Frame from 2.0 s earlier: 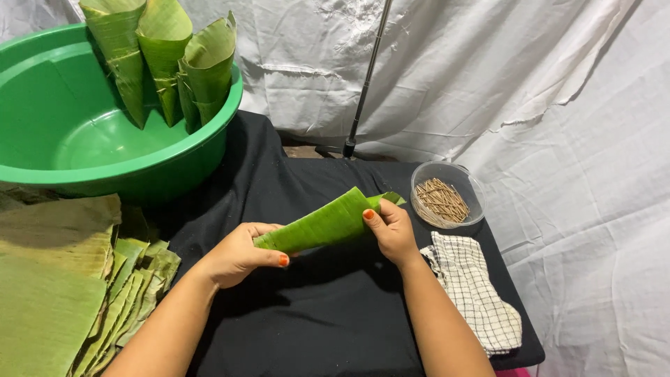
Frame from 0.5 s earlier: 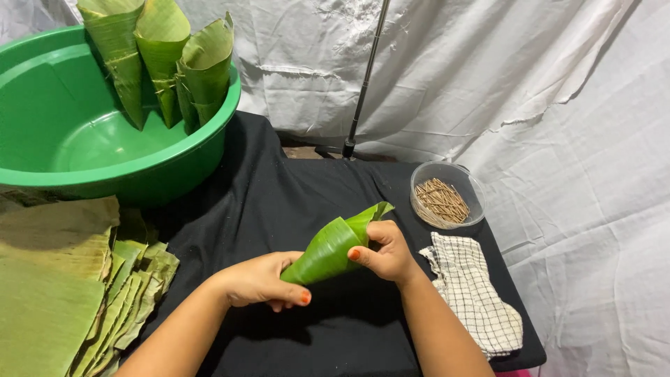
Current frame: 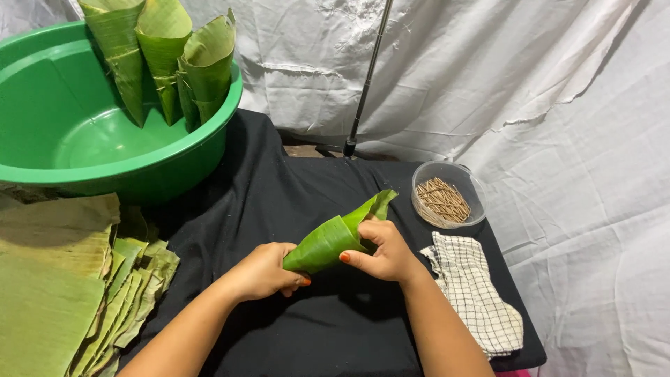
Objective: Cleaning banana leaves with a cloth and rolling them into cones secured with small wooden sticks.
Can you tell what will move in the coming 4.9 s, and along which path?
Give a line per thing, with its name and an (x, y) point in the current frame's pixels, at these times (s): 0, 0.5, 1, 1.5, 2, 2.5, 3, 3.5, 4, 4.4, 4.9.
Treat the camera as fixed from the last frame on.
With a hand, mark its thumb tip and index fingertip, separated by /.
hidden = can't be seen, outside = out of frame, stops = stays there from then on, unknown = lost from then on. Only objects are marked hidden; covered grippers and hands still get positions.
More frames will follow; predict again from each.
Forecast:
rolled banana leaf cone: (333, 241) (334, 238) (329, 208) (342, 228) (337, 229) (339, 219) (313, 195) (312, 192) (328, 195) (313, 185) (336, 200)
left hand: (303, 285)/(303, 274) (310, 285)/(306, 267) (320, 273)/(316, 262) (325, 296)/(323, 285) (314, 297)/(332, 292) (309, 249)/(314, 243) (302, 242)/(314, 228) (310, 251)/(315, 227) (310, 282)/(324, 223) (299, 270)/(313, 221) (299, 271)/(298, 207)
right hand: (335, 252)/(356, 252) (337, 251)/(345, 234) (339, 239)/(362, 181) (321, 281)/(309, 219) (330, 286)/(315, 229) (325, 249)/(324, 226) (321, 278)/(314, 207) (306, 277)/(307, 219) (309, 268)/(312, 230) (329, 254)/(330, 214) (326, 255)/(327, 246)

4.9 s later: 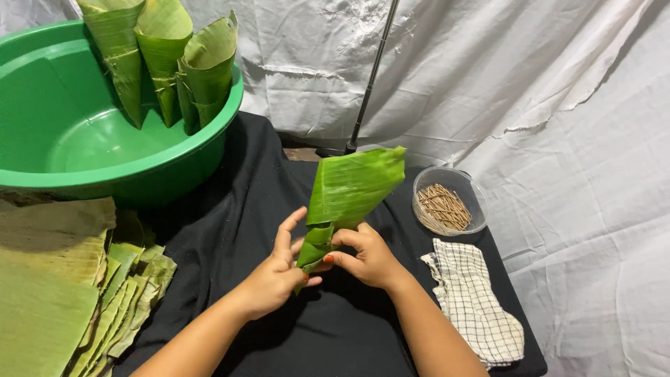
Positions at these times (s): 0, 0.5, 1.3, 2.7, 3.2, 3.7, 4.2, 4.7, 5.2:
rolled banana leaf cone: (340, 204) (337, 203) (362, 169) (390, 173) (389, 173) stops
left hand: (301, 277)/(302, 211) (317, 279)/(322, 250) (382, 230)/(379, 228) (414, 215)/(415, 217) stops
right hand: (328, 260)/(330, 251) (332, 265)/(330, 257) (473, 181)/(472, 166) (437, 205)/(436, 207) (439, 207)/(440, 207) (443, 206)/(440, 206) (442, 201)/(443, 205) (435, 217)/(439, 217) (441, 212)/(445, 216)

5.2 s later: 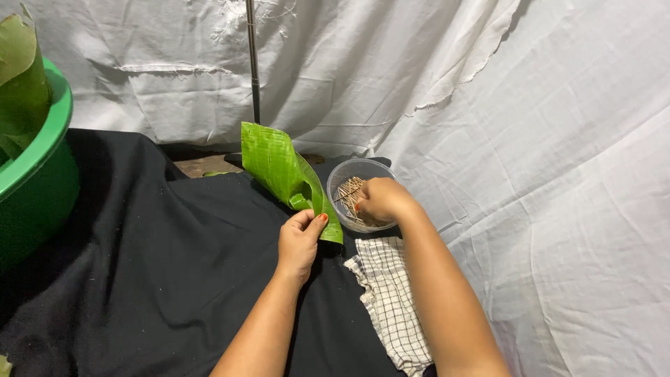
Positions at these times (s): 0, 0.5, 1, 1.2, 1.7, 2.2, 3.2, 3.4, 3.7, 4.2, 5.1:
rolled banana leaf cone: (285, 177) (285, 177) (285, 178) (287, 177) (288, 176) (289, 178) (290, 179) (289, 180) (283, 178) (267, 175) (269, 189)
small wooden stick: hidden hidden hidden hidden hidden hidden hidden (359, 190) (343, 200) (325, 213) (325, 214)
left hand: (328, 216)/(332, 221) (330, 217)/(334, 220) (330, 216)/(333, 220) (330, 216)/(333, 220) (331, 218)/(335, 221) (332, 219)/(335, 222) (330, 220)/(334, 223) (330, 219)/(334, 222) (326, 216)/(330, 219) (314, 211)/(318, 214) (315, 212)/(317, 209)
right hand: (361, 206)/(366, 209) (369, 205)/(364, 206) (353, 206)/(356, 207) (351, 209)/(359, 207) (353, 208)/(359, 208) (353, 201)/(355, 205) (361, 206)/(361, 201) (365, 193)/(362, 194) (352, 203)/(341, 198) (336, 218)/(328, 216) (334, 215)/(331, 214)

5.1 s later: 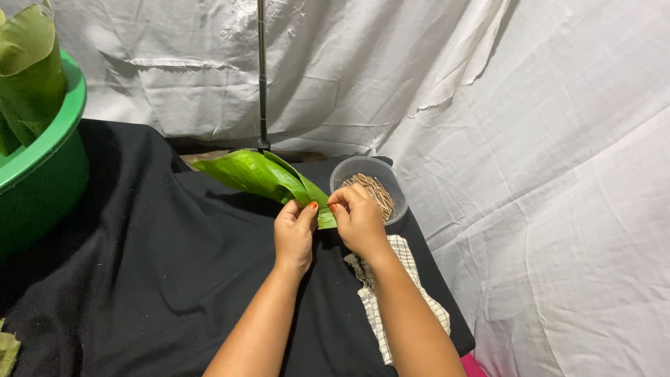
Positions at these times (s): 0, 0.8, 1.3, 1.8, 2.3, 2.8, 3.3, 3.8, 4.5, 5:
rolled banana leaf cone: (272, 180) (276, 184) (288, 179) (331, 196) (347, 171) (365, 163) (374, 170) (383, 180) (325, 162) (78, 50)
left hand: (316, 204)/(318, 201) (322, 206)/(320, 202) (320, 210)/(324, 207) (336, 246)/(346, 239) (359, 255)/(346, 207) (333, 235)/(333, 197) (355, 235)/(356, 220) (358, 252)/(361, 244) (280, 253)/(285, 230) (14, 133)/(32, 113)
right hand: (334, 207)/(330, 206) (331, 212)/(331, 210) (329, 217)/(337, 195) (337, 212)/(363, 158) (334, 209)/(405, 161) (334, 201)/(418, 168) (358, 203)/(365, 158) (373, 222)/(364, 175) (319, 202)/(308, 151) (90, 51)/(92, 40)

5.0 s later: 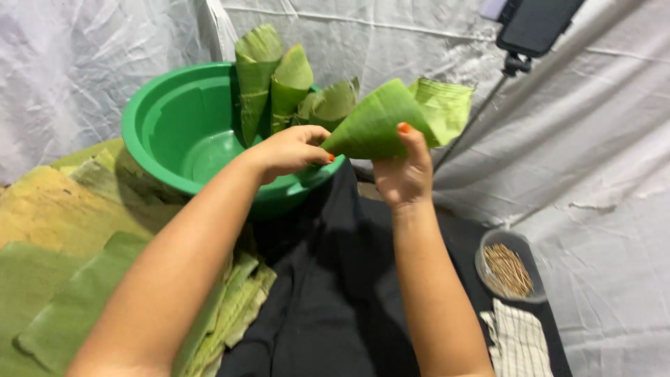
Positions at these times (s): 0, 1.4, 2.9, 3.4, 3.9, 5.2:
rolled banana leaf cone: (389, 124) (322, 154) (318, 151) (328, 127) (397, 24) (354, 80)
left hand: (329, 160)/(337, 150) (284, 155)/(291, 140) (285, 156)/(296, 151) (289, 137)/(302, 143) (351, 35)/(357, 20) (322, 117)/(332, 117)
right hand: (403, 128)/(401, 120) (351, 143)/(379, 121) (328, 146)/(353, 125) (354, 126)/(343, 126) (444, 17)/(433, 24) (361, 92)/(369, 78)

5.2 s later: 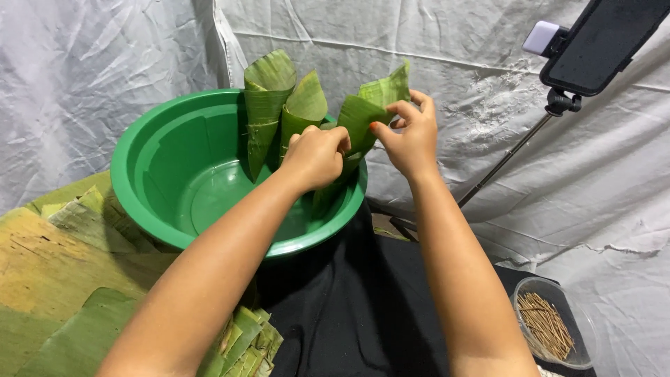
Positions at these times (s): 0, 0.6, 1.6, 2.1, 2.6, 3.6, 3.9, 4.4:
rolled banana leaf cone: (368, 113) (364, 136) stops
small flat banana leaf piece: (86, 337) (86, 337) (86, 337) outside outside outside outside outside
left hand: (332, 153)/(343, 153) (288, 172)/(312, 150) (68, 365)/(54, 337) outside/(72, 364) outside outside/(378, 373) outside outside
right hand: (375, 125)/(385, 110) (366, 160)/(394, 122) outside/(151, 374) outside outside outside outside outside

